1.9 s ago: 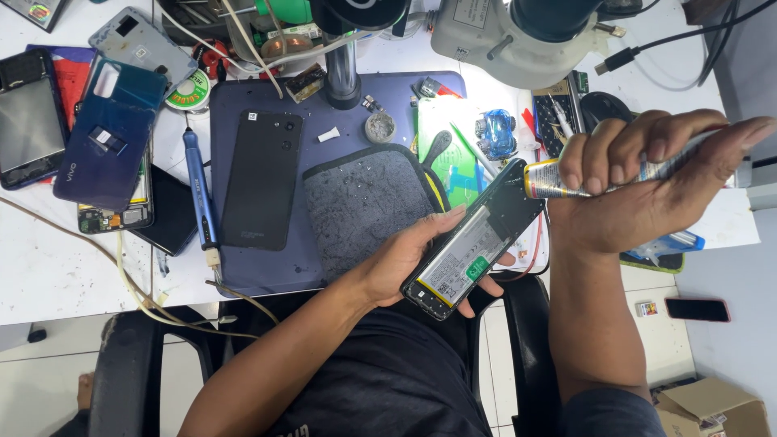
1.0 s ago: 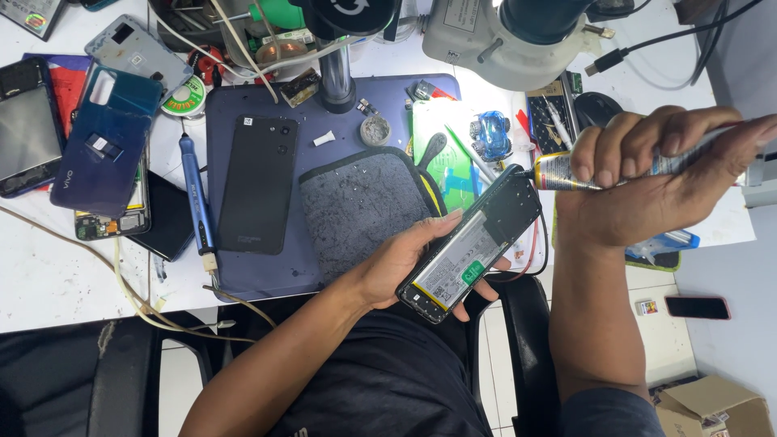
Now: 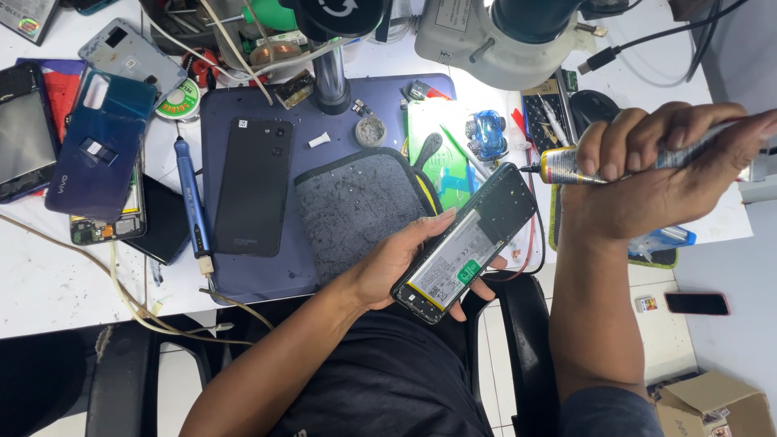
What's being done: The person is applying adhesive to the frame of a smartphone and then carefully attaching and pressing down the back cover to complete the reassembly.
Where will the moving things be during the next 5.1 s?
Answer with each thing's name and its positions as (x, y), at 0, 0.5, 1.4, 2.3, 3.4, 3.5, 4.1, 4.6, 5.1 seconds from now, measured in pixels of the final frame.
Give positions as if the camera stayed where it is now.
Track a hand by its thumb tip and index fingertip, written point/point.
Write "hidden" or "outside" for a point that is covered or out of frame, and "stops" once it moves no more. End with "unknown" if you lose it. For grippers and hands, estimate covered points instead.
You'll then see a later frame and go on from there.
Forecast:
smartphone body with exposed battery: (465, 243) (463, 240) (460, 237) (455, 232) (385, 223) (385, 224) (377, 231) stops
yellow glue tube: (640, 158) (640, 160) (639, 163) (634, 168) (603, 268) (564, 271) (301, 181) (303, 209) (339, 176)
small white glue cap: (318, 140) (318, 140) (318, 140) (318, 140) (318, 140) (318, 140) hidden hidden (459, 176)
left hand: (451, 213)/(500, 222) (444, 209)/(497, 223) (441, 207)/(494, 221) (434, 200)/(492, 210) (350, 209)/(387, 212) (356, 220)/(375, 212) (234, 168)/(262, 136) (311, 219)/(314, 188) (344, 194)/(332, 171)
right hand: (758, 139)/(674, 143) (755, 139)/(665, 147) (752, 137)/(657, 155) (744, 134)/(653, 153) (688, 209)/(616, 229) (622, 208)/(558, 234) (375, 173)/(362, 152) (333, 122)/(329, 130) (469, 176)/(471, 171)

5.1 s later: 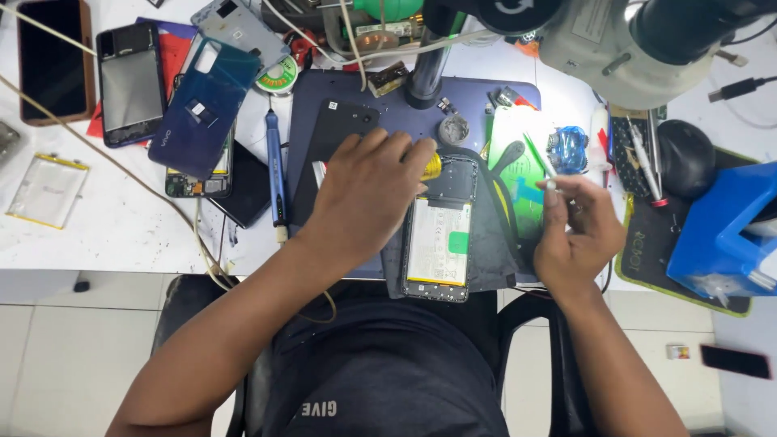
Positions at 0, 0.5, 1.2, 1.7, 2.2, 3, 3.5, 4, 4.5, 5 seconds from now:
yellow glue tube: (419, 168) (394, 151) (390, 145) (440, 201) (478, 238) (476, 241) (477, 241) (477, 247) (470, 249) (415, 258)
small white glue cap: (549, 185) (542, 185) (539, 185) (576, 196) (566, 215) (550, 215) (549, 214) (540, 230) (510, 248) hidden
left hand: (418, 186)/(416, 162) (373, 148)/(406, 142) (376, 147)/(405, 138) (455, 214)/(454, 172) (491, 257)/(495, 214) (490, 262)/(494, 217) (488, 262)/(495, 218) (492, 272)/(497, 222) (475, 271)/(484, 231) (478, 259)/(489, 243)
right hand: (553, 186)/(555, 182) (543, 190)/(544, 183) (542, 189)/(544, 183) (574, 199)/(576, 185) (560, 215)/(569, 208) (550, 214)/(552, 205) (546, 212)/(548, 205) (526, 229)/(531, 224) (512, 250)/(494, 237) (503, 235)/(522, 272)

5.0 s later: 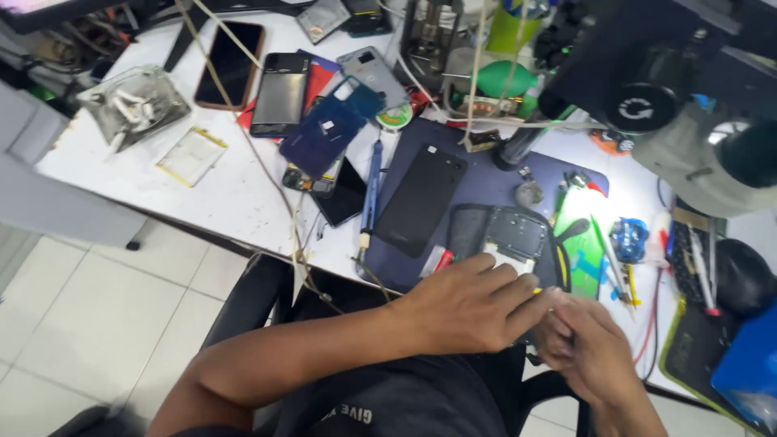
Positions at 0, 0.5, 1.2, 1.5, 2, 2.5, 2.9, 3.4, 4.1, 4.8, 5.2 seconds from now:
smartphone body with exposed battery: (515, 245) (515, 245) (508, 272) (498, 261) (534, 270) (540, 288) (523, 280) (521, 279) (520, 277) (508, 262) (515, 255)
yellow glue tube: (492, 282) (304, 63) (273, 65) stops
dark phone back cover: (420, 200) (420, 200) (446, 184) (441, 178) (411, 137) (515, 217) (537, 268) (522, 275) (520, 273) (508, 260) (516, 252)
left hand: (539, 301)/(550, 290) (315, 69)/(305, 47) (447, 218)/(423, 151) (434, 205)/(422, 140) (376, 161)/(394, 105) (504, 262)/(504, 246) (480, 227)/(472, 226) (471, 239)/(472, 239) (469, 243)/(473, 236) (464, 250)/(483, 240) (484, 251)/(491, 244)
right hand: (555, 293)/(565, 332) (617, 287)/(587, 327) (489, 300)/(554, 244) (450, 274)/(534, 209) (518, 306)/(561, 220) (491, 282)/(540, 243) (533, 323)/(554, 274) (518, 318)/(534, 275) (516, 318)/(530, 274) (490, 295)/(489, 260) (488, 298)/(487, 261)

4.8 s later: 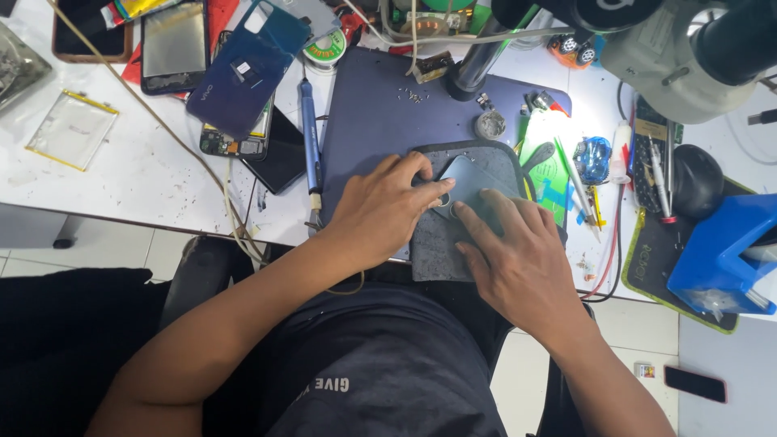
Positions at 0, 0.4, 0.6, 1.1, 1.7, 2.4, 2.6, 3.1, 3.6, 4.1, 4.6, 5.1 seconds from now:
smartphone body with exposed battery: (478, 206) (485, 197) (487, 194) (481, 218) (498, 225) (511, 231) (511, 231) (508, 226) (497, 223) (500, 228) (504, 227) (518, 232)
dark phone back cover: (478, 204) (485, 194) (487, 191) (481, 216) (498, 225) (511, 231) (511, 231) (508, 226) (497, 223) (500, 228) (504, 227) (518, 232)
strip of clear tape: hidden hidden hidden hidden hidden hidden hidden hidden hidden hidden (756, 312) (729, 325)
left hand: (429, 198)/(449, 184) (451, 197)/(458, 188) (450, 196)/(463, 184) (444, 201)/(468, 176) (480, 219)/(496, 180) (497, 240)/(502, 181) (498, 239)/(506, 183) (498, 241)/(507, 181) (487, 244)/(505, 183) (490, 254)/(502, 197) (497, 253)/(519, 199) (512, 261)/(523, 206)
right hand: (463, 243)/(458, 206) (460, 246)/(455, 207) (460, 247)/(454, 208) (468, 248)/(497, 184) (507, 288)/(541, 220) (534, 290)/(565, 234) (544, 280)/(564, 234) (504, 262)/(546, 220) (767, 319)/(740, 320) (758, 285)/(747, 284) outside/(768, 312) (724, 317)/(722, 322)

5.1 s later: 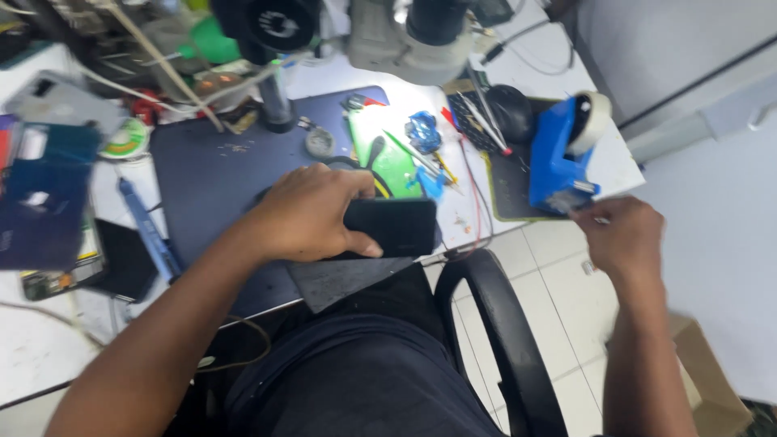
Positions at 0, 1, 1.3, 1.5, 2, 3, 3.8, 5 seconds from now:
smartphone body with exposed battery: (374, 227) (326, 239) (328, 242) (331, 241) (334, 238) (331, 249) (328, 229) (324, 232)
dark phone back cover: (374, 227) (326, 239) (328, 242) (331, 241) (334, 238) (331, 249) (329, 231) (325, 234)
strip of clear tape: (583, 216) (386, 217) (383, 203) (382, 200) (376, 197) (366, 201) hidden hidden
left hand: (379, 255)/(369, 203) (342, 230)/(331, 200) (349, 224)/(329, 218) (350, 224)/(332, 223) (356, 222)/(335, 224) (354, 230)/(332, 226) (281, 221)/(284, 205) (295, 234)/(283, 223)
right hand: (576, 212)/(578, 216) (389, 214)/(390, 169) (390, 197)/(389, 194) (386, 195)/(387, 197) (375, 191)/(382, 198) (361, 204)/(371, 184) (358, 222)/(352, 210) (312, 226)/(335, 215)

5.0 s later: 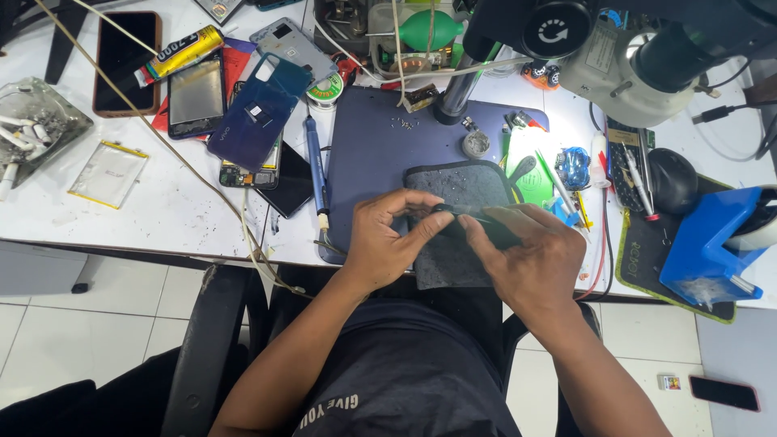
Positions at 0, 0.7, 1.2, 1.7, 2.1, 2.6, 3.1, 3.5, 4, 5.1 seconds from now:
smartphone body with exposed battery: (474, 223) (474, 221) (466, 222) (465, 228) (481, 232) (484, 240) (478, 196) (471, 188) (476, 191) (475, 201)
dark phone back cover: (474, 226) (474, 224) (466, 225) (465, 229) (481, 235) (483, 243) (478, 196) (471, 188) (476, 191) (475, 201)
strip of clear tape: hidden hidden hidden hidden hidden hidden hidden (729, 287) (728, 314) (498, 264)
left hand: (450, 215)/(441, 202) (442, 205)/(440, 195) (438, 215)/(436, 202) (457, 228)/(464, 209) (461, 230)/(463, 220) (457, 240)/(447, 242) (490, 247)/(477, 235) (486, 242)/(477, 221) (487, 231)/(488, 209) (485, 239)/(482, 220)
right hand: (464, 214)/(485, 212) (478, 226)/(453, 213) (469, 220)/(451, 207) (461, 226)/(476, 208) (486, 245)/(509, 217) (747, 269)/(701, 276) (744, 269)/(737, 277) (742, 289)/(733, 292) (724, 309)/(737, 318) (496, 257)/(513, 255)

